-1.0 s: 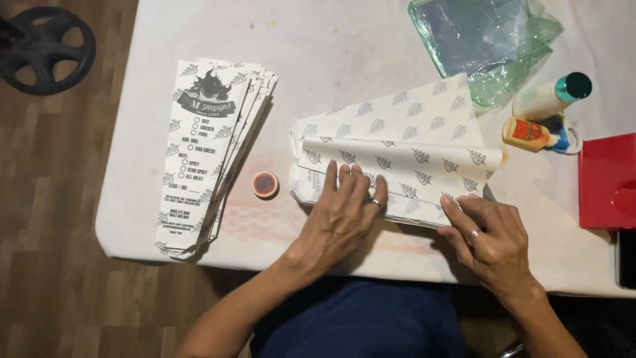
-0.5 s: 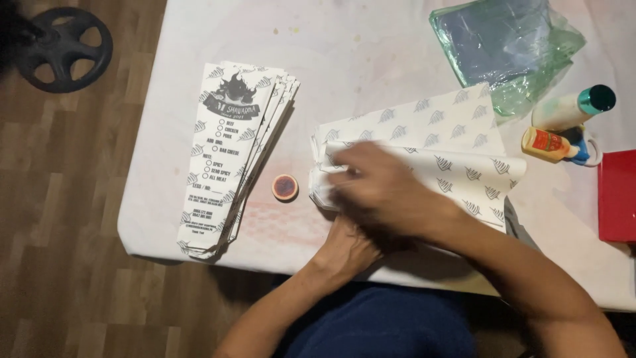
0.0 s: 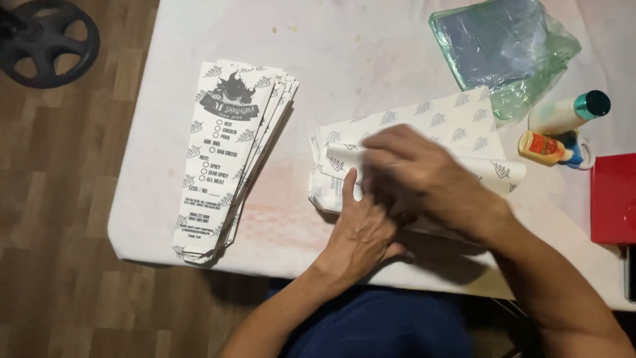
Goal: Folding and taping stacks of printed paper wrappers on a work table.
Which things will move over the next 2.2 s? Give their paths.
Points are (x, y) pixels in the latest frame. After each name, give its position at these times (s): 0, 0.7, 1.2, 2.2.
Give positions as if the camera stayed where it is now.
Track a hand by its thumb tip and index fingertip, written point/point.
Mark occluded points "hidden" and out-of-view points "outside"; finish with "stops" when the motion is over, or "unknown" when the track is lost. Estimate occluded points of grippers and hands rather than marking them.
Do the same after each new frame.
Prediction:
left hand: (410, 254)/(394, 216) (409, 250)/(411, 205) (410, 253)/(426, 191) (393, 188)/(395, 207)
right hand: (371, 177)/(359, 159) (348, 160)/(338, 151) (394, 169)/(384, 150) (517, 182)/(518, 171)

